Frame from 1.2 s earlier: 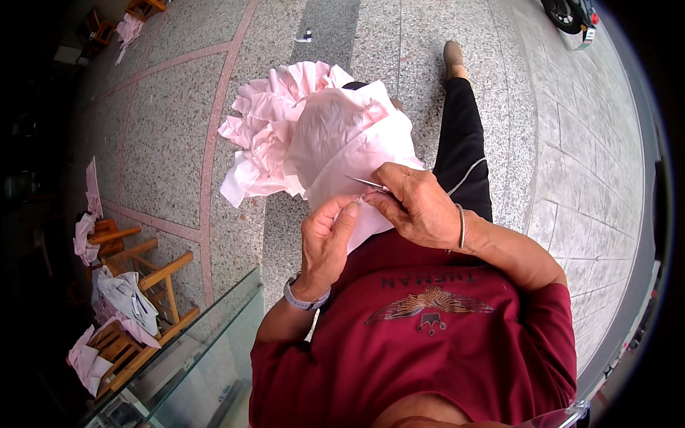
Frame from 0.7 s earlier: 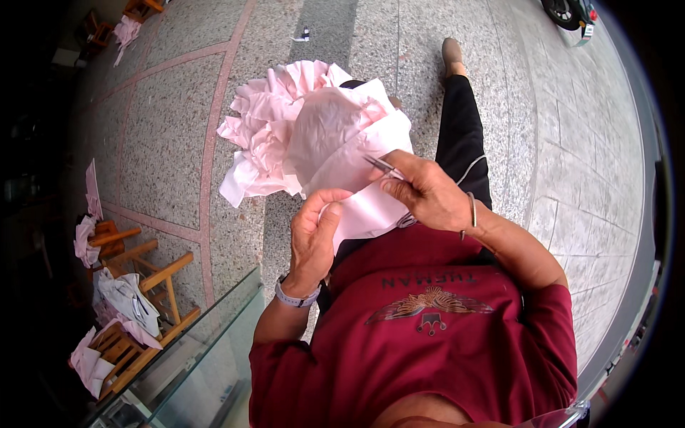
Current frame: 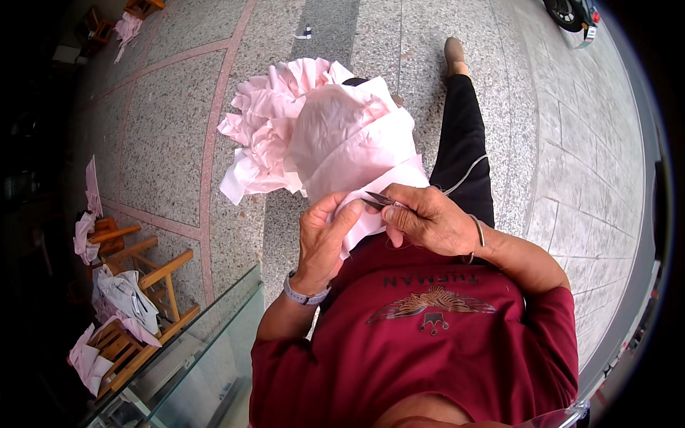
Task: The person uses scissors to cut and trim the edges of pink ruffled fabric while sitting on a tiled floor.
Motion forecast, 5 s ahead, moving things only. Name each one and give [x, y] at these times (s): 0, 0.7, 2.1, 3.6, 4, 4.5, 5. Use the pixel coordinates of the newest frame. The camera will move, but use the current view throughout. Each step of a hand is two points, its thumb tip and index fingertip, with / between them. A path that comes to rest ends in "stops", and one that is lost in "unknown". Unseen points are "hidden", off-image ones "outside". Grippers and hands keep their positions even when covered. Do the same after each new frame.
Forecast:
small metal thread scissors: [384, 202] [382, 201] [374, 188] [374, 144] [404, 100] [387, 176] [424, 157]
pale pink fabric piece: [366, 177] [365, 174] [361, 172] [370, 175] [371, 171] [346, 183] [344, 183]
left hand: [358, 204]/[367, 199] [361, 207]/[369, 204] [367, 211]/[375, 203] [373, 188]/[376, 175] [368, 180]/[367, 177] [282, 170]/[300, 168] [228, 182]/[236, 181]
right hand: [388, 211]/[386, 222] [385, 210]/[383, 222] [376, 203]/[372, 193] [375, 168]/[378, 166] [396, 129]/[402, 131] [388, 191]/[375, 178] [420, 177]/[420, 173]

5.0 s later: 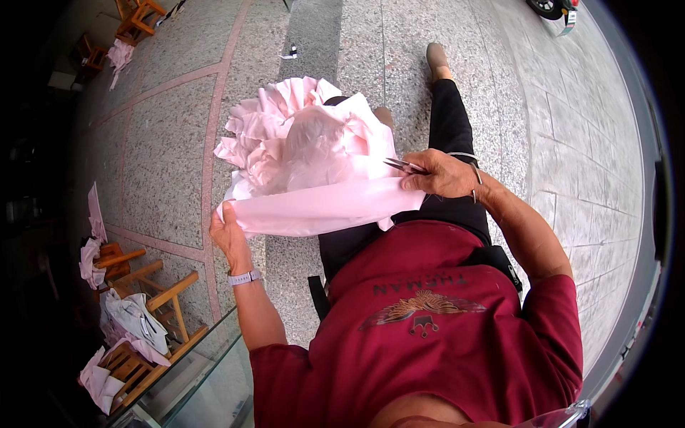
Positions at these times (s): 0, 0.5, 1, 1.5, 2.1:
small metal thread scissors: [408, 167] [406, 157] [395, 165] [383, 139] [406, 83]
pale pink fabric piece: [334, 199] [373, 184] [366, 176] [332, 167] [319, 181]
left hand: [226, 204]/[233, 203] [369, 205]/[351, 162] [355, 179]/[352, 172] [283, 163]/[295, 145] [204, 188]/[221, 190]
right hand: [405, 187]/[406, 182] [401, 181]/[404, 179] [387, 207]/[377, 181] [367, 169]/[368, 155] [391, 103]/[393, 108]

